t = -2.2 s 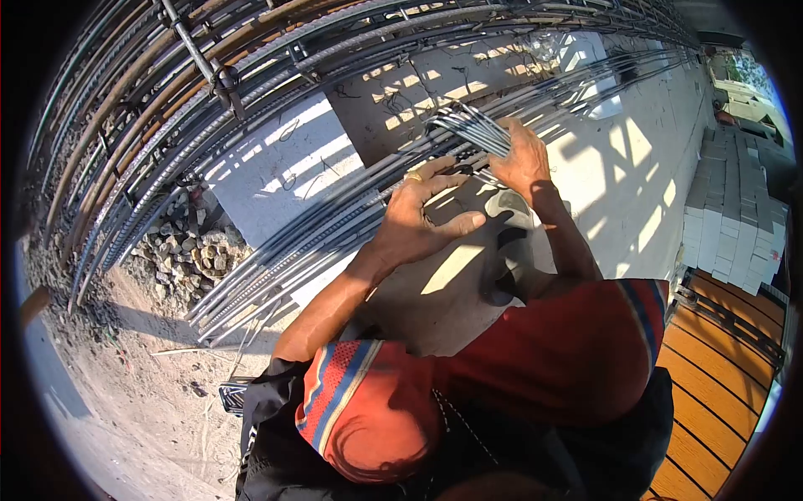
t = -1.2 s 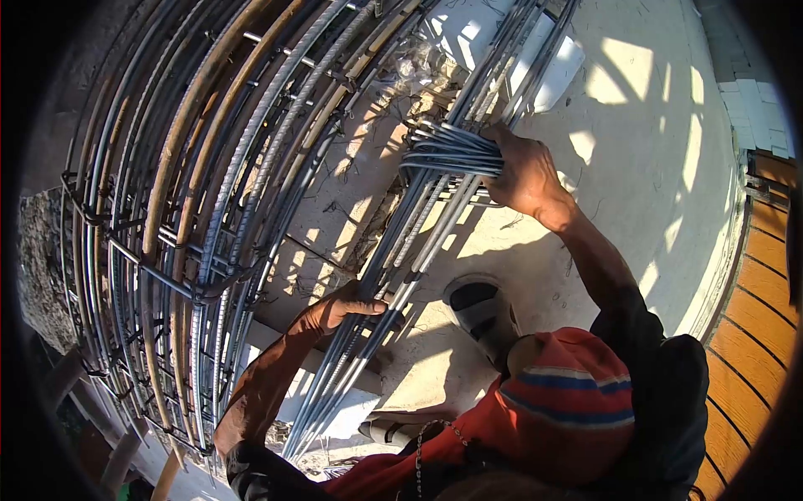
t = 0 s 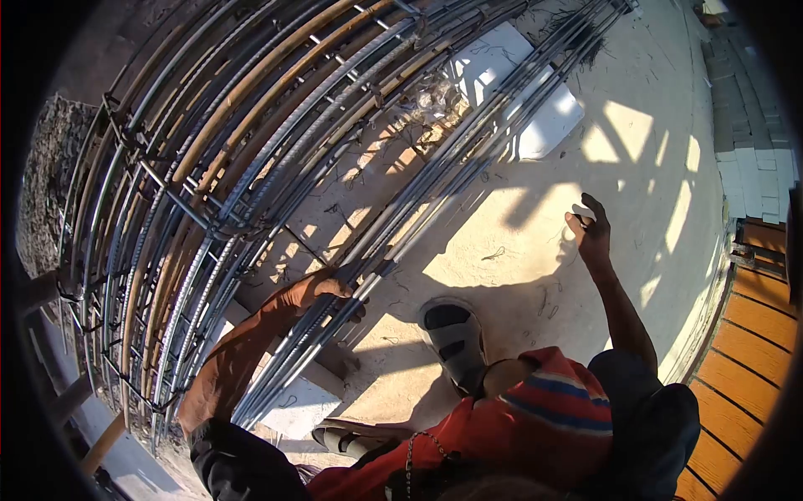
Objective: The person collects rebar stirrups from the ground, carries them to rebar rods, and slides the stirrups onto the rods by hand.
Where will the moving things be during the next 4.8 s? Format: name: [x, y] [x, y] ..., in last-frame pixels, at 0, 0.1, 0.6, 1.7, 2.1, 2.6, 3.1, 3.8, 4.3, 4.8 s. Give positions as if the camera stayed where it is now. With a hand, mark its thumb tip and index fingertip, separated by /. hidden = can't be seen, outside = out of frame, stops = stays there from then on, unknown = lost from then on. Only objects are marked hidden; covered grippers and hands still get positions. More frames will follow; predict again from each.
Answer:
bunch of steel stirrups: [273, 486] [273, 486] [273, 486] [285, 485] [277, 487] [272, 467] [270, 469] [274, 472] [263, 471] [238, 488]
bundle of long rebar rods: [427, 200] [414, 211] [314, 323] [287, 370] [295, 356] [346, 280] [339, 283] [333, 296] [327, 295] [321, 307]
left hand: [347, 293]/[362, 300] [334, 298]/[349, 304] [202, 477]/[199, 469] [294, 484]/[294, 484] [285, 480]/[288, 479] [285, 466]/[280, 456] [281, 464]/[276, 449] [281, 474]/[278, 449] [267, 473]/[266, 445] [236, 493]/[233, 464]
right hand: [568, 216]/[583, 197] [549, 225]/[560, 204] [365, 321]/[357, 301] [269, 392]/[232, 383] [324, 400]/[298, 384] [360, 288]/[339, 295] [338, 268]/[313, 271] [349, 283]/[326, 285] [360, 297]/[337, 297] [360, 306]/[337, 306]

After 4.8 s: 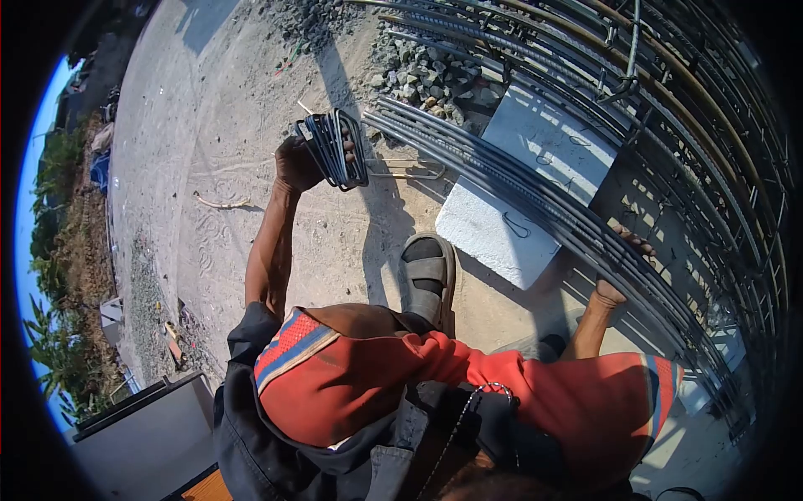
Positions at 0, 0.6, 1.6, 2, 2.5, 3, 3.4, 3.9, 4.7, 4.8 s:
bunch of steel stirrups: [335, 149] [372, 126] [585, 257] [616, 265] [616, 256] [641, 283] [641, 292] [725, 391] stops
bundle of long rebar rods: [621, 263] [620, 276] [642, 289] [653, 292] [673, 294] [678, 319] [682, 332] [691, 342] stops
left hand: [295, 138]/[346, 127] [336, 86]/[373, 105] [606, 229]/[615, 259] [639, 231]/[645, 261] [639, 230]/[645, 269] [588, 271]/[620, 231] [595, 274]/[617, 245] [603, 276]/[627, 256] [618, 280]/[635, 272] [616, 274]/[631, 264]
right hand: [640, 311]/[639, 289] [649, 294]/[648, 273] [665, 274]/[661, 252] [626, 274]/[616, 268] [598, 288]/[628, 275] [637, 314]/[656, 310] [644, 326]/[663, 318] [718, 405]/[727, 406] [726, 402]/[728, 411] [731, 400]/[734, 412]

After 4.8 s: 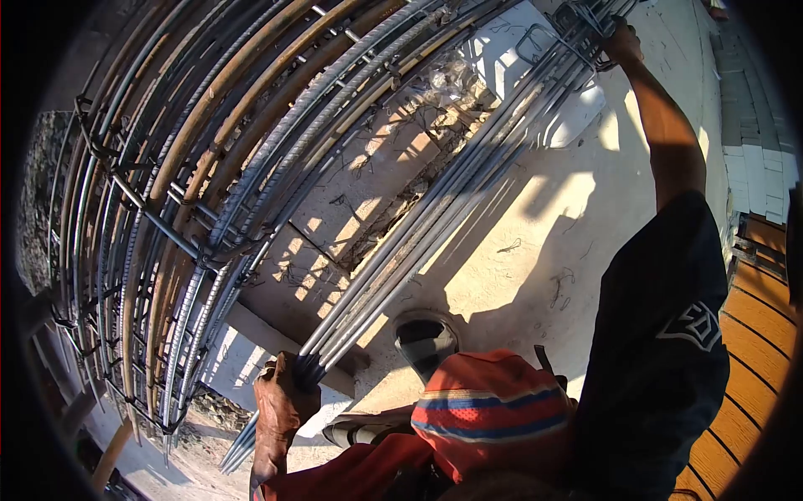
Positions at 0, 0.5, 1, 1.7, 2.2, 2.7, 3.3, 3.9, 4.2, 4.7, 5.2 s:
bunch of steel stirrups: [585, 28] [578, 43] stops
single rectangular steel stirrup: [542, 53] [542, 53] [543, 81] [331, 368] [289, 414] [290, 414] [278, 433] [271, 432] [276, 428] stops
bundle of long rebar rods: [433, 219] [383, 256] [301, 374] [277, 416] [271, 431] [273, 412] [281, 407] [268, 424] [271, 424] [283, 412] [291, 395]
left hand: [309, 377]/[302, 355] [323, 360]/[303, 333] [279, 411]/[248, 410] [238, 438]/[242, 433] [239, 443]/[242, 436] [243, 438]/[246, 431] [252, 448]/[243, 435] [243, 442]/[236, 430] [240, 447]/[236, 439] [239, 437]/[241, 434] [236, 437]/[237, 434]
right hand: [595, 27]/[614, 19] [566, 54]/[567, 48] [567, 84]/[572, 83] [337, 362]/[355, 363] [299, 419]/[309, 416] [300, 423]/[304, 422] [281, 446]/[294, 448] [273, 441]/[286, 443] [279, 440]/[285, 435] stops

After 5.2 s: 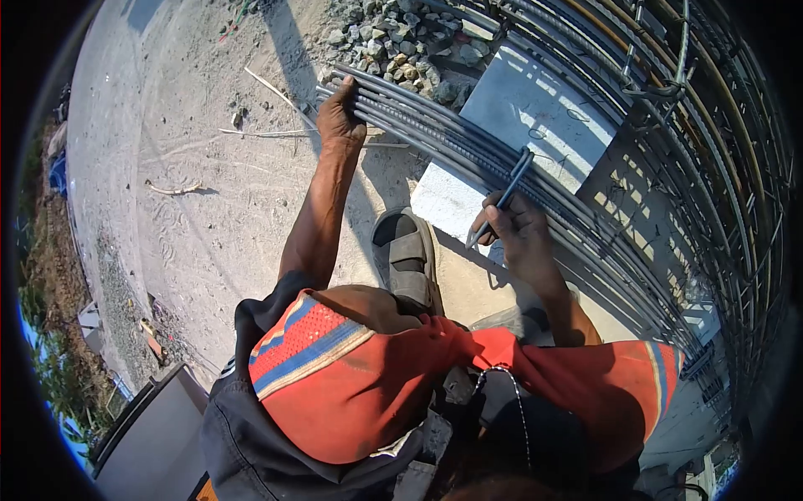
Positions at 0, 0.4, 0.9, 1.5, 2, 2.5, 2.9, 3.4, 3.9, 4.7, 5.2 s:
bundle of long rebar rods: [587, 238] [586, 236] [587, 244] [590, 242] [591, 236] [593, 245] [599, 243] [628, 275] [640, 282] [651, 296] [662, 305]
left hand: [345, 77]/[349, 78] [338, 84]/[318, 75] [310, 28]/[367, 43] [328, 30]/[357, 40] [365, 122]/[350, 119] [363, 100]/[372, 99] [402, 118]/[409, 118] [402, 123]/[412, 126] [391, 114]/[404, 111] [428, 135]/[434, 118] [500, 187]/[490, 176]
right hand: [491, 209]/[485, 209] [493, 211]/[486, 207] [493, 212]/[485, 210] [500, 214]/[490, 202] [590, 250]/[594, 244] [614, 299]/[620, 294] [608, 262]/[615, 255] [603, 268]/[610, 266] [593, 267]/[610, 266] [601, 283]/[620, 283] [599, 283]/[620, 284]

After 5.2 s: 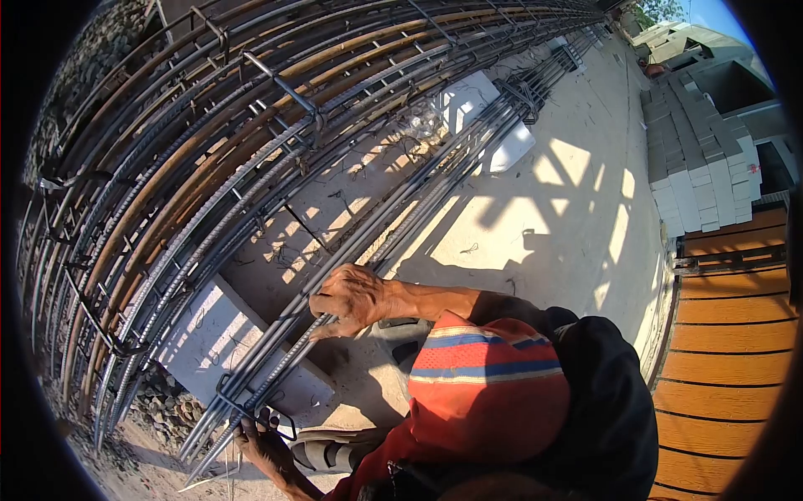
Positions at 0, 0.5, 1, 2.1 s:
bundle of long rebar rods: [376, 233] [376, 232] [299, 317] [318, 308]
left hand: [239, 418]/[239, 411] [251, 406]/[247, 399] [250, 424]/[255, 424] [220, 446]/[226, 439]
right hand: [325, 341]/[333, 310] [321, 339]/[331, 308] [305, 304]/[310, 295] [333, 339]/[323, 338]

